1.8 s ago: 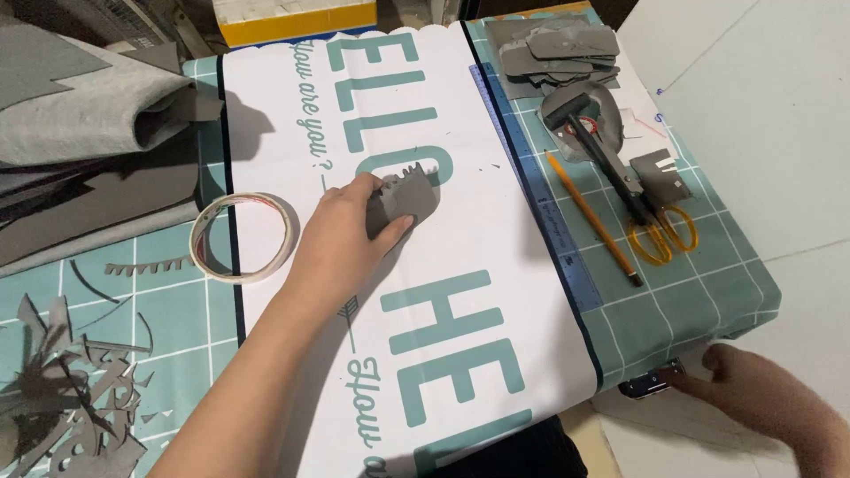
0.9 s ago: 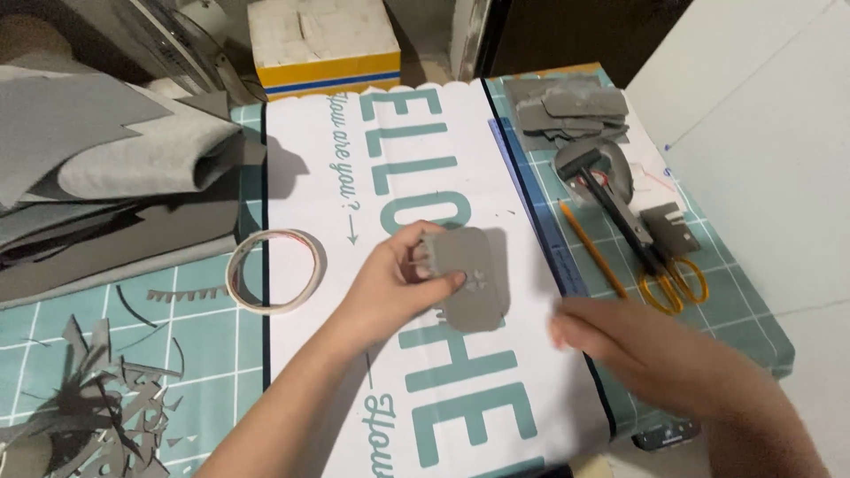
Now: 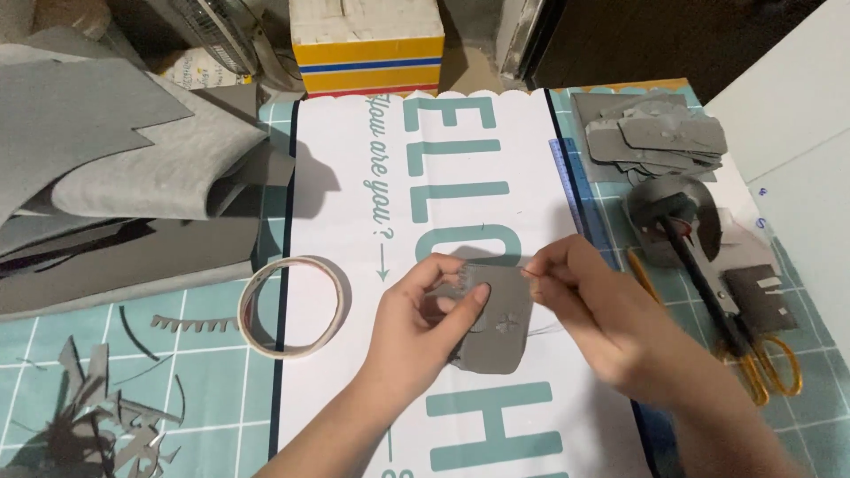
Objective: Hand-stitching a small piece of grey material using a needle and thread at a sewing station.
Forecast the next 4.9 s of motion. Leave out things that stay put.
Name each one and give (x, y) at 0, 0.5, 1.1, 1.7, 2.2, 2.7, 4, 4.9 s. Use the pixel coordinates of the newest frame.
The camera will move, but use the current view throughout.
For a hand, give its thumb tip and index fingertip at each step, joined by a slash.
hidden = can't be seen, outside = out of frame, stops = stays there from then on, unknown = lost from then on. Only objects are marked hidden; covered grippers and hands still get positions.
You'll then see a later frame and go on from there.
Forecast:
small grey piece with clover motif and notched trim: (493, 316) (500, 320) (495, 328) (488, 326) (469, 290) (438, 341) (478, 361) (475, 374)
sewing needle with thread: (522, 271) (514, 282) (504, 289) (507, 294) hidden hidden (506, 298) (506, 316)
left hand: (482, 289)/(475, 287) (482, 292)/(472, 283) (483, 295)/(475, 294) (470, 305)/(491, 298) (449, 267)/(449, 259) (467, 291)/(472, 314) (481, 297)/(465, 313) (493, 312)/(471, 334)
right hand: (540, 286)/(534, 285) (534, 303)/(538, 305) (525, 310)/(532, 310) (523, 308)/(533, 314) (554, 291)/(562, 292) (536, 289)/(537, 287) (527, 301)/(527, 302) (522, 307)/(524, 317)

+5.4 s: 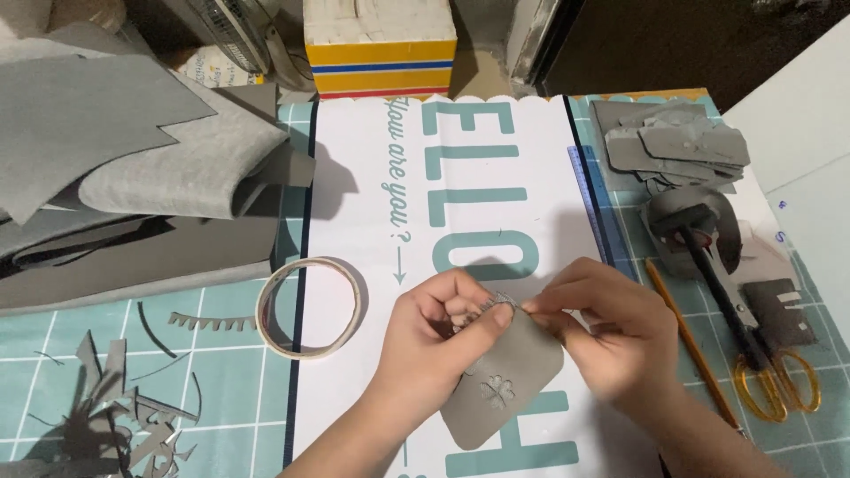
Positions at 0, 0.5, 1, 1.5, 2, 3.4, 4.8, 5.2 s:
small grey piece with clover motif and notched trim: (502, 370) (492, 353) (481, 353) (479, 353) (478, 350) (498, 348) stops
sewing needle with thread: (518, 307) (509, 291) hidden hidden hidden hidden (523, 289) (529, 299)
left hand: (505, 307)/(488, 322) (494, 297)/(482, 309) (487, 304)/(477, 316) (485, 305)/(473, 317) (484, 305)/(470, 317) (492, 291)/(477, 309) (514, 314)/(511, 310) (513, 314)/(517, 304)
right hand: (538, 311)/(533, 311) (540, 312)/(525, 299) (509, 302)/(496, 298) (513, 304)/(492, 293) (506, 303)/(489, 295) (542, 271)/(534, 250) (549, 293)/(557, 290) (545, 282)/(553, 292)

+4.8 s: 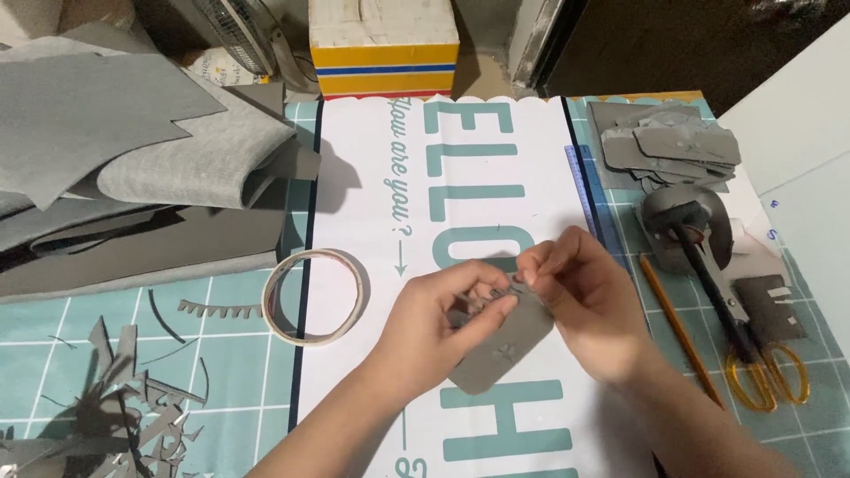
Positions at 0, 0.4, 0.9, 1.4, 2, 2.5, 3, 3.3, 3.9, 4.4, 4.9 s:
small grey piece with clover motif and notched trim: (501, 336) (498, 332) (499, 328) (499, 344) (499, 337) (501, 337) (497, 340) (501, 323) (492, 287) (512, 317) (501, 313)
sewing needle with thread: (518, 279) (524, 289) (524, 283) (509, 292) (508, 289) (507, 291) (536, 272) (553, 260) hidden hidden (535, 299)
left hand: (509, 303)/(507, 299) (508, 302)/(512, 293) (505, 302)/(499, 304) (506, 299)/(496, 302) (501, 295)/(495, 303) (501, 293)/(494, 301) (500, 304)/(498, 312) (498, 288)/(494, 286) (491, 283)/(488, 281) (497, 291)/(486, 237) (490, 281)/(493, 271)
right hand: (543, 283)/(551, 280) (539, 273)/(547, 282) (546, 269)/(553, 269) (518, 294)/(524, 303) (545, 286)/(530, 316) (520, 289)/(523, 306) (545, 285)/(531, 319) (573, 258)/(594, 260) (812, 308)/(822, 338) (666, 287)/(655, 243) (550, 303)/(534, 314)

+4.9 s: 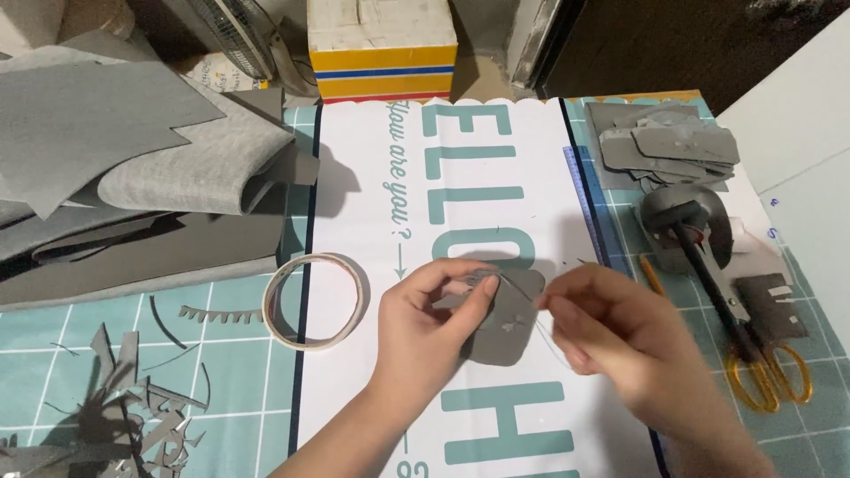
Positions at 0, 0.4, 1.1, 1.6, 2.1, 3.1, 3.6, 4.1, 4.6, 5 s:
small grey piece with clover motif and notched trim: (502, 316) (470, 289) (502, 316) (519, 337) (518, 341) (499, 288) (514, 310) (542, 331) (550, 366) (554, 406)
sewing needle with thread: (535, 301) (595, 270) (531, 287) (528, 293) (525, 294) (518, 290) (529, 287) (550, 284) (581, 306) (624, 308)
left hand: (490, 284)/(494, 274) (430, 248)/(428, 255) (483, 281)/(484, 279) (508, 301)/(507, 296) (505, 302)/(503, 296) (485, 295)/(500, 287) (509, 313)/(517, 308) (527, 327)/(530, 321) (537, 347)/(551, 356) (547, 354)/(540, 349)
right hand: (551, 306)/(535, 317) (668, 270)/(676, 272) (546, 296)/(546, 283) (544, 310)/(555, 318) (541, 311)/(552, 321) (535, 309)/(539, 319) (548, 303)/(545, 282) (556, 284)/(547, 285) (585, 288)/(597, 287) (670, 234)/(666, 239)

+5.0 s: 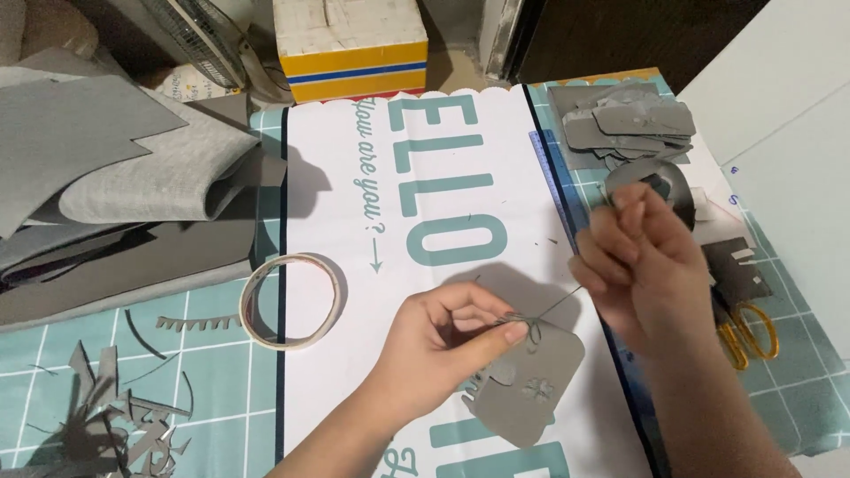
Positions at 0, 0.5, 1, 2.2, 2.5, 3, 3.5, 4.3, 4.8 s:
small grey piece with clover motif and notched trim: (527, 380) (523, 376) (513, 373) (492, 325) (491, 327) (488, 319) (484, 315) (437, 342) (443, 341)
sewing needle with thread: (587, 280) (634, 258) (654, 261) (508, 280) (508, 282) (505, 284) (536, 276) (485, 301) (489, 290)
left hand: (518, 331)/(511, 327) (512, 323)/(503, 319) (506, 318)/(497, 314) (483, 287)/(480, 282) (485, 288)/(480, 285) (483, 305)/(493, 295) (468, 277)/(471, 273) (469, 283)/(472, 295) (472, 282)/(471, 293)
right hand: (624, 206)/(620, 210) (678, 187)/(688, 214) (703, 186)/(716, 209) (524, 298)/(530, 295) (527, 300)/(528, 299) (521, 296)/(526, 308) (565, 276)/(553, 274) (495, 318)/(488, 323) (502, 314)/(498, 318)

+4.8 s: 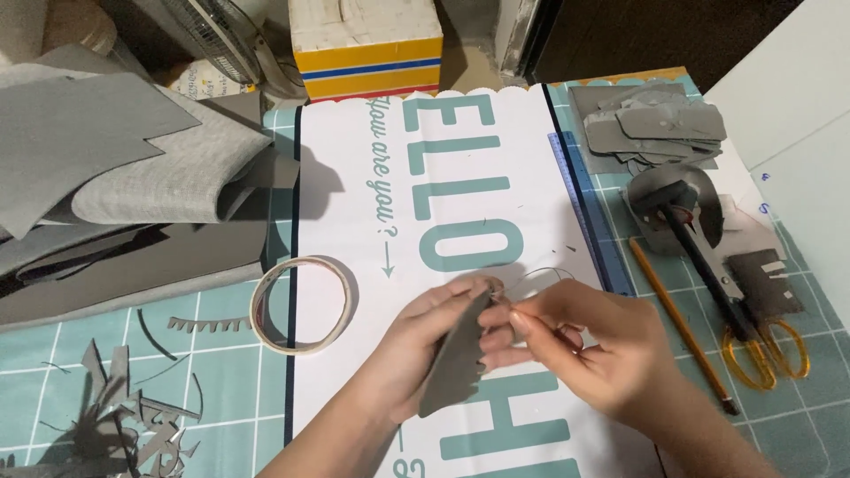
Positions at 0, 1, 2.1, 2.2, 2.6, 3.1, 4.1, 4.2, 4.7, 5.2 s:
small grey piece with clover motif and notched trim: (456, 355) (476, 343) (519, 353) (518, 351) (523, 329) (509, 345) (503, 345) (508, 330) (492, 307) (515, 307)
sewing needle with thread: (505, 303) (504, 282) (517, 289) (512, 290) (535, 294) (530, 287) (559, 276) (562, 274) (640, 285) (543, 280)
left hand: (487, 294)/(485, 305) (476, 272)/(476, 286) (500, 297)/(487, 305) (504, 300)/(492, 300) (515, 313)/(515, 304) (499, 297)/(494, 294) (493, 298)/(478, 305) (501, 302)/(495, 303) (478, 286)/(476, 289) (488, 289)/(493, 276)
right hand: (518, 329)/(513, 333) (528, 302)/(522, 297) (544, 287)/(546, 292) (529, 291)/(538, 295) (556, 296)/(583, 302) (547, 301)/(555, 266) (570, 307)/(597, 309) (593, 268)/(616, 276) (768, 252)/(776, 271) (557, 286)/(559, 291)

